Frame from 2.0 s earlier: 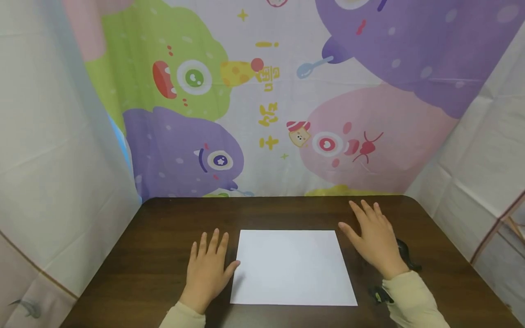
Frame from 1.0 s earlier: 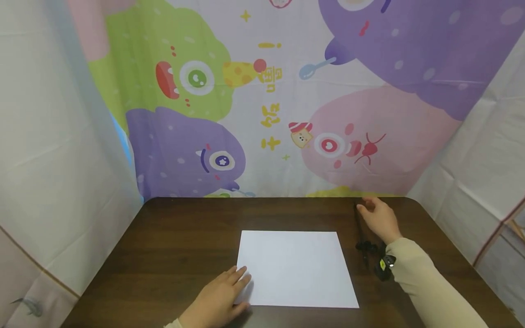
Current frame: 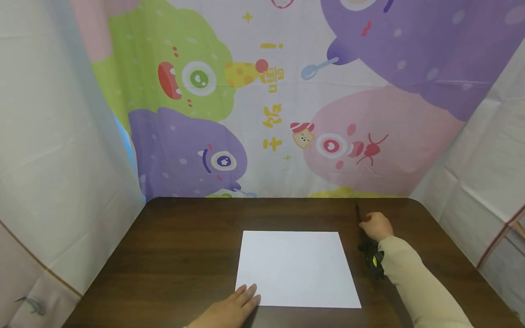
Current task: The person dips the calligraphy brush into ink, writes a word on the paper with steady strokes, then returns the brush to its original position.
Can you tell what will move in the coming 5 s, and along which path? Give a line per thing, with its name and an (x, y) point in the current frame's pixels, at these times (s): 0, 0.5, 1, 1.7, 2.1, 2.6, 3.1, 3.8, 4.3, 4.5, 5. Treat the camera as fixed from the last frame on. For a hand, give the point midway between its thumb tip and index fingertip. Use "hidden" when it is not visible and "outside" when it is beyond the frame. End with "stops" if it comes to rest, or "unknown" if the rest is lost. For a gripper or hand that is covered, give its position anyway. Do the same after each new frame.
dark calligraphy brush: (363, 234) (362, 234) (364, 231) (366, 217) (372, 207) (386, 201) (425, 205) (441, 220) (440, 218) (439, 217) (442, 210)
right hand: (357, 218) (356, 222) (357, 220) (359, 208) (362, 202) (377, 194) (411, 204) (425, 218) (427, 215) (428, 212) (428, 208)

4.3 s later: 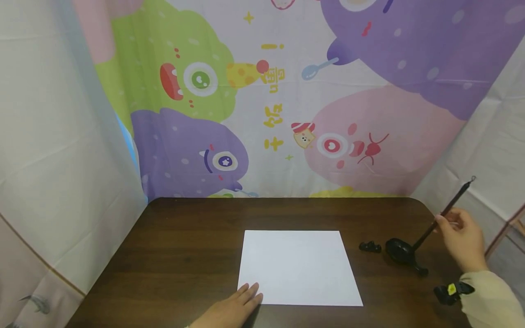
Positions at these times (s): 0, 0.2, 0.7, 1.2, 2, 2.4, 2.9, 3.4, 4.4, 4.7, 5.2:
dark calligraphy brush: (441, 217) (440, 216) (443, 209) (405, 198) (321, 196) (293, 201) (275, 207) (267, 211) (261, 217) (259, 220) (259, 221)
right hand: (428, 213) (429, 211) (429, 206) (394, 196) (312, 195) (287, 200) (270, 205) (262, 208) (256, 216) stops

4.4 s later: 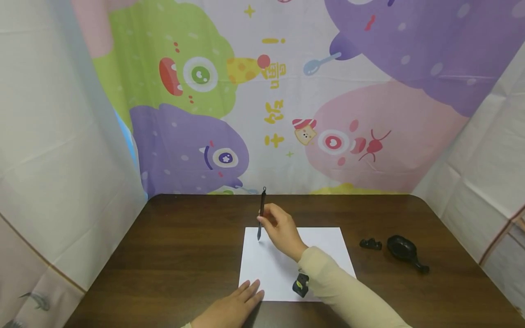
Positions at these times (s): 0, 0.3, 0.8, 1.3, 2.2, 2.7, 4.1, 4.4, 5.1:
dark calligraphy brush: (262, 215) (260, 217) (260, 219) (259, 221) (259, 225) (259, 227) (266, 213) (266, 215) (267, 219)

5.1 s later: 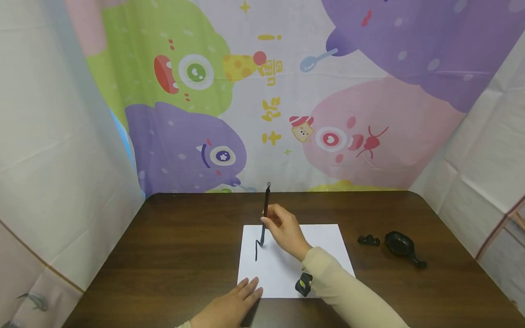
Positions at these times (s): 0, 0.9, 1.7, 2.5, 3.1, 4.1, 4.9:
dark calligraphy brush: (265, 217) (269, 222) (270, 218) (271, 216) (272, 213) (275, 210) (278, 213)
right hand: (260, 214) (263, 219) (266, 215) (266, 212) (266, 210) (270, 207) (273, 211)

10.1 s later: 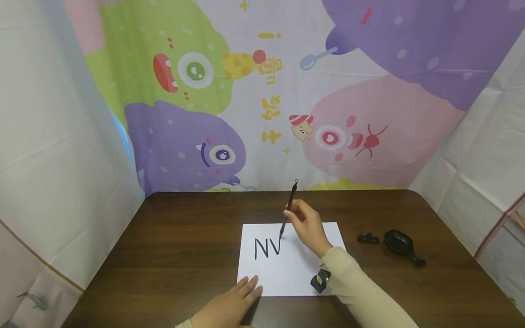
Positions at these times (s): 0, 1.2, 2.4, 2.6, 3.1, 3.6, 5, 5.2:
dark calligraphy brush: (288, 210) (290, 213) (289, 217) (289, 217) (290, 218) (296, 211) stops
right hand: (282, 209) (285, 211) (283, 215) (283, 215) (284, 216) (289, 208) (292, 212) (291, 213)

